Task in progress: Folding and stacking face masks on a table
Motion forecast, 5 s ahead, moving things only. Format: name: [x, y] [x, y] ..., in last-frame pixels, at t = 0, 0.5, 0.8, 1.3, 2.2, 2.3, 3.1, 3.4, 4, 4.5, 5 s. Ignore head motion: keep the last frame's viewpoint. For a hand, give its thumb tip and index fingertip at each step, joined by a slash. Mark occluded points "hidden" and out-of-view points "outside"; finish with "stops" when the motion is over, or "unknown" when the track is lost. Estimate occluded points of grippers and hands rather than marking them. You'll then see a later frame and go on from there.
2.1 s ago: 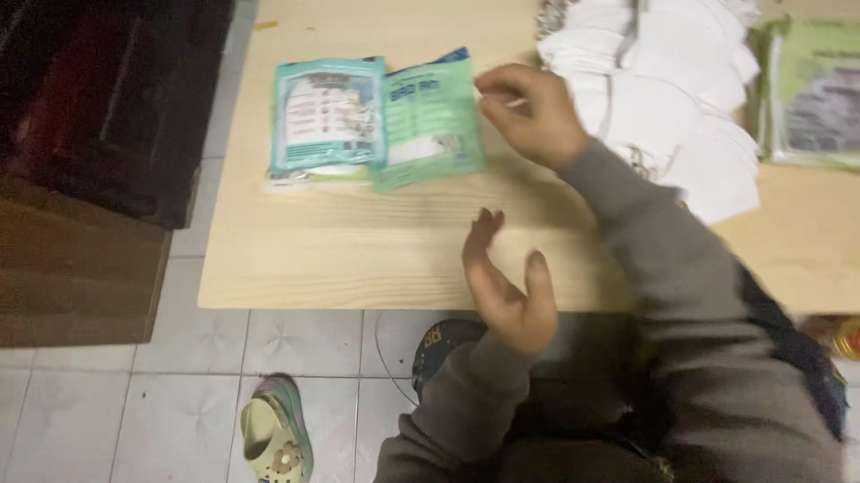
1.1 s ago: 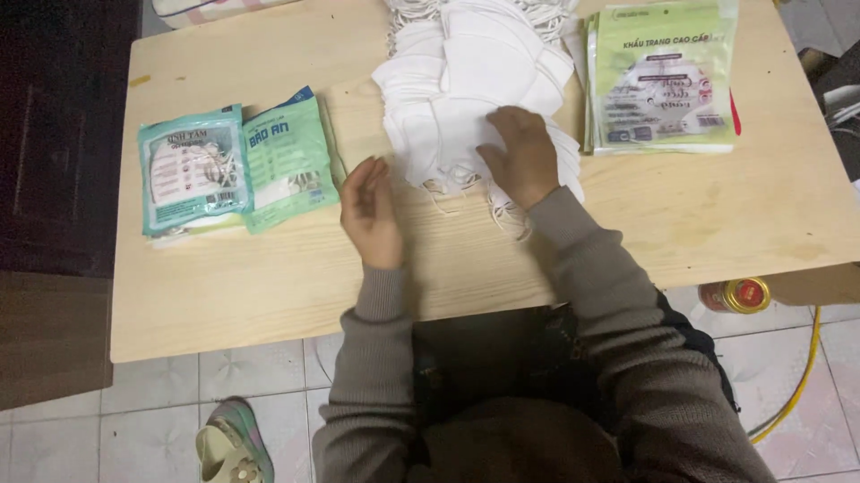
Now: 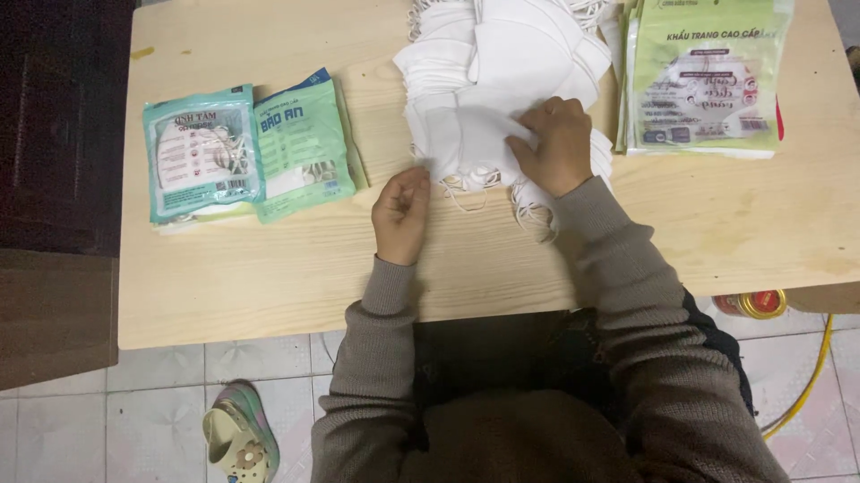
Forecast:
stack of white face masks: hidden [455, 192] [456, 199] [444, 190] [406, 187] [432, 196] [450, 198] [441, 198] [448, 196] [440, 193] [453, 199]
white face mask: hidden hidden [500, 122] [487, 135] hidden hidden hidden hidden hidden hidden hidden
white face mask: hidden hidden hidden hidden [483, 181] [467, 188] hidden hidden hidden hidden hidden
white face mask: hidden hidden hidden hidden hidden hidden [500, 115] [477, 184] [450, 195] hidden hidden
white face mask: hidden hidden hidden hidden hidden hidden hidden [495, 112] [495, 112] [502, 118] [462, 183]
left hand: [423, 182]/[422, 168] [420, 182]/[430, 168] [419, 185]/[431, 174] [412, 177]/[424, 167] [378, 181]/[388, 171] [390, 181]/[404, 172] [405, 178]/[422, 173] [399, 176]/[417, 174] stops
right hand: [514, 140]/[521, 126] [480, 160]/[486, 136] [519, 138]/[533, 98] [524, 118]/[523, 112] [504, 147]/[500, 125] [490, 160]/[487, 140] [481, 168]/[478, 155] [493, 154]/[493, 140] [508, 130]/[513, 110] [538, 107]/[539, 99] [485, 159]/[488, 150]

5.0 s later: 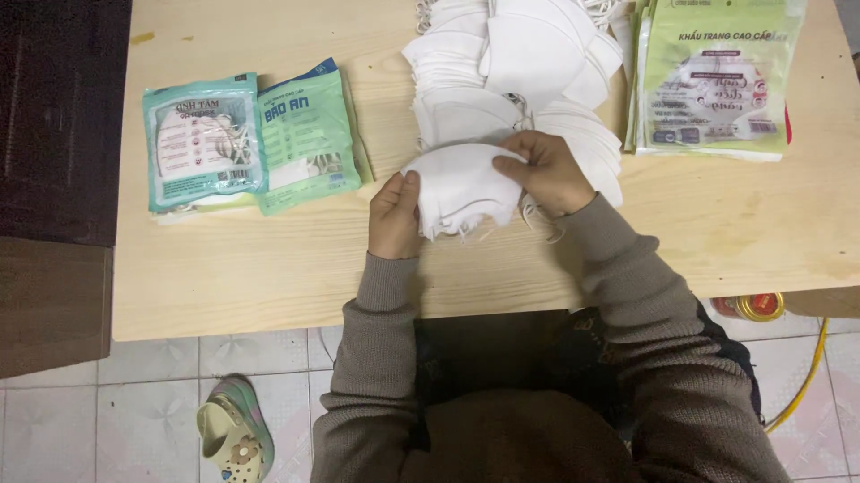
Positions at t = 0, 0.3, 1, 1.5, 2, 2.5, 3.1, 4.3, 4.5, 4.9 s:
stack of white face masks: [460, 197] [459, 195] [450, 186] [445, 191] [469, 201] [419, 179] [399, 181] [459, 202] [437, 191] [430, 190]
white face mask: [535, 56] [535, 56] [525, 63] [507, 164] [472, 200] hidden hidden hidden hidden hidden
white face mask: hidden hidden hidden hidden [480, 130] [481, 133] [486, 144] [462, 202] [439, 191] hidden
left hand: [411, 171]/[423, 165] [411, 185]/[417, 178] [415, 173]/[426, 162] [412, 181]/[418, 173] [425, 180]/[435, 170] [374, 184]/[376, 173] [354, 182]/[356, 171] [426, 177]/[427, 161] [401, 174]/[402, 157] [390, 183]/[401, 162]
right hand: [493, 158]/[497, 149] [477, 166]/[482, 161] [555, 48]/[554, 40] [521, 147]/[527, 139] [488, 179]/[491, 172] [494, 163]/[502, 130] [527, 120]/[532, 112] [469, 177]/[476, 171] [477, 158]/[483, 142] [493, 158]/[502, 119]

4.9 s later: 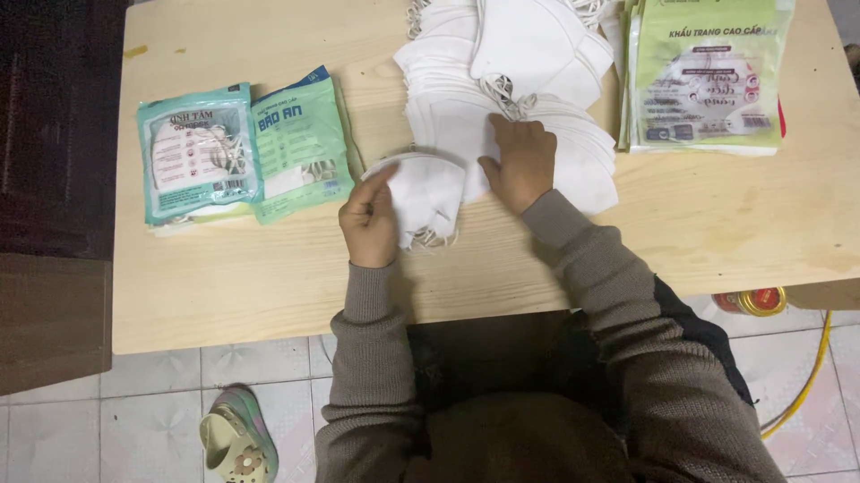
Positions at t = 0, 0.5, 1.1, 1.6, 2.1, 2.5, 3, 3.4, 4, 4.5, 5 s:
stack of white face masks: [423, 193] [410, 188] [467, 212] [469, 214] [463, 217] [471, 221] [475, 218] [476, 217] [472, 210] [470, 209] [464, 211]
white face mask: [465, 134] [493, 136] [470, 213] hidden hidden hidden hidden hidden hidden hidden hidden
white face mask: [578, 164] hidden hidden [557, 177] [508, 235] [475, 221] [481, 216] [481, 217] hidden hidden hidden
white face mask: hidden hidden hidden hidden [569, 150] [569, 150] [569, 150] [569, 150] [558, 160] [551, 167] [513, 232]
left hand: [383, 187]/[393, 166] [383, 187]/[386, 169] [433, 183]/[437, 175] [433, 187]/[443, 172] [433, 187]/[454, 178] [394, 181]/[457, 174] [430, 182]/[459, 178] [444, 185]/[464, 182] [433, 178]/[447, 169] [430, 180]/[441, 170] [440, 177]/[453, 171]
right hand: [486, 159]/[493, 120] [528, 112]/[529, 108] [530, 157]/[530, 143] [560, 165]/[567, 147] [495, 224]/[486, 205] [468, 208]/[468, 187] [484, 193]/[485, 177] [475, 189]/[480, 173] [523, 147]/[525, 135] [550, 162]/[556, 146] [500, 214]/[494, 195]

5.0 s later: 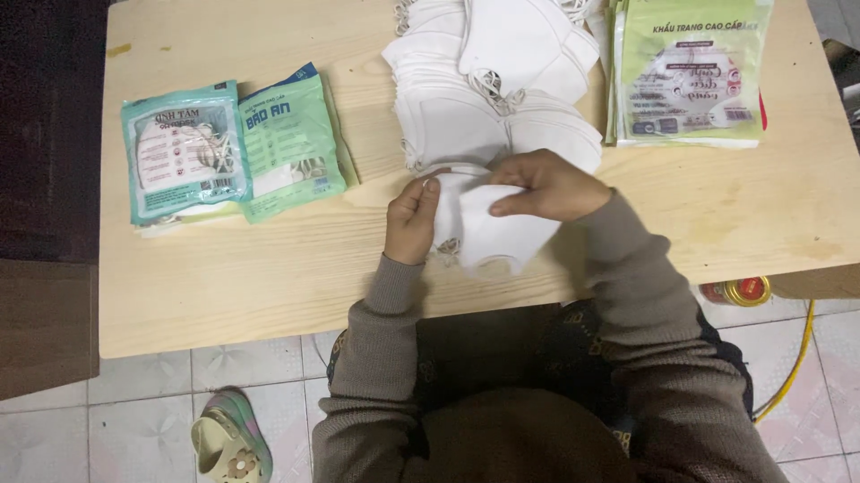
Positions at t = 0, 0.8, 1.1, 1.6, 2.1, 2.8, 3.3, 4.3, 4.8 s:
white face mask: [503, 225] [469, 206] hidden hidden hidden hidden hidden hidden hidden
white face mask: [554, 137] [554, 137] [541, 154] [540, 159] [483, 214] hidden hidden hidden hidden
white face mask: hidden hidden hidden hidden [556, 138] [537, 150] [541, 157] [471, 207] hidden
left hand: [430, 173]/[443, 167] [423, 186]/[431, 181] [428, 183]/[437, 179] [426, 187]/[434, 182] [431, 176]/[446, 172] [432, 180]/[439, 174] [421, 187]/[427, 183] stops
right hand: [490, 209]/[484, 190] [542, 147]/[545, 128] [550, 151]/[556, 127] [546, 149]/[554, 134] [471, 194]/[473, 184] [548, 151]/[554, 123] [549, 135]/[555, 123] [530, 144]/[533, 127] [544, 153]/[549, 141]

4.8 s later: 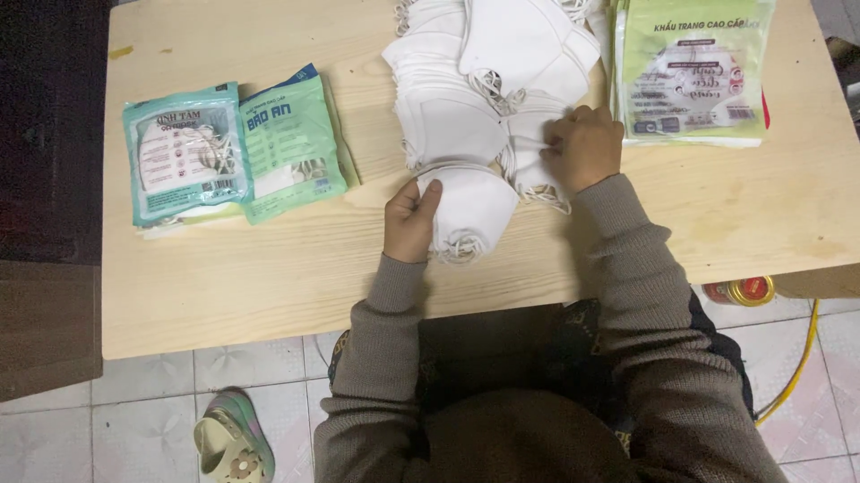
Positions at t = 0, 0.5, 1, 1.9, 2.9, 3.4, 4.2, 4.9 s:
stack of white face masks: [470, 208] [457, 204] [471, 211] [470, 201] [467, 180] [468, 177] [448, 195] [473, 206]
white face mask: [537, 150] [524, 201] [479, 211] hidden hidden hidden hidden hidden
white face mask: hidden hidden [555, 139] [540, 144] [473, 186] hidden hidden hidden
white face mask: hidden hidden hidden hidden hidden [543, 142] [522, 181] [476, 206]
left hand: [423, 189]/[426, 184] [423, 190]/[427, 184] [436, 190]/[439, 181] [443, 184]/[455, 170] [441, 156]/[447, 145] [439, 154]/[445, 144] [412, 173]/[424, 163] [433, 179]/[448, 171]
right hand: [546, 153]/[551, 141] [521, 192]/[512, 153] [471, 201]/[470, 176] [562, 142]/[565, 132] [507, 149]/[511, 128] [562, 141]/[569, 114] [537, 148]/[546, 125] [480, 180]/[485, 161]

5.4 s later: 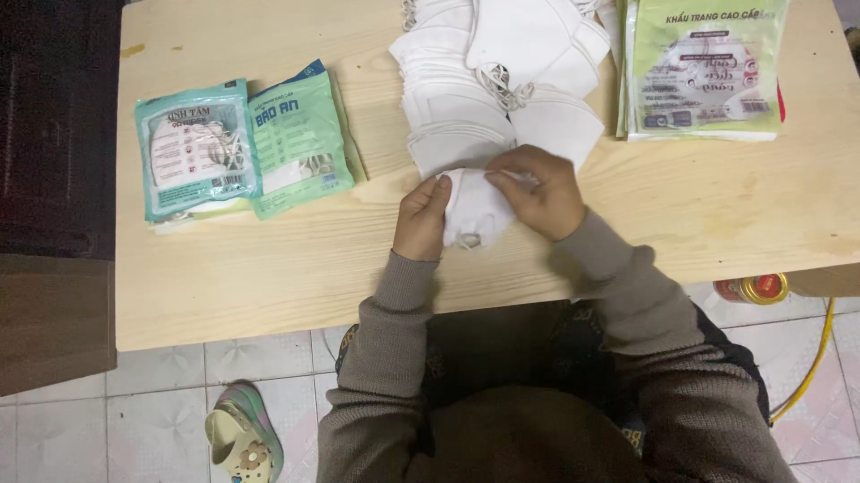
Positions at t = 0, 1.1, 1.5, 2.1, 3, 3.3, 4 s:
white face mask: [556, 129] [551, 133] [548, 134] [546, 137] [488, 197] [483, 197] hidden
left hand: [446, 175]/[460, 169] [445, 176]/[457, 165] [444, 175]/[455, 166] [440, 174]/[452, 164] [435, 171]/[450, 162] [433, 167]/[451, 160] [436, 174]/[441, 161]
right hand: [487, 176]/[485, 167] [567, 140]/[586, 102] [575, 129]/[581, 111] [560, 137]/[571, 110] [503, 174]/[508, 171] [491, 178]/[497, 173] [565, 140]/[581, 113]

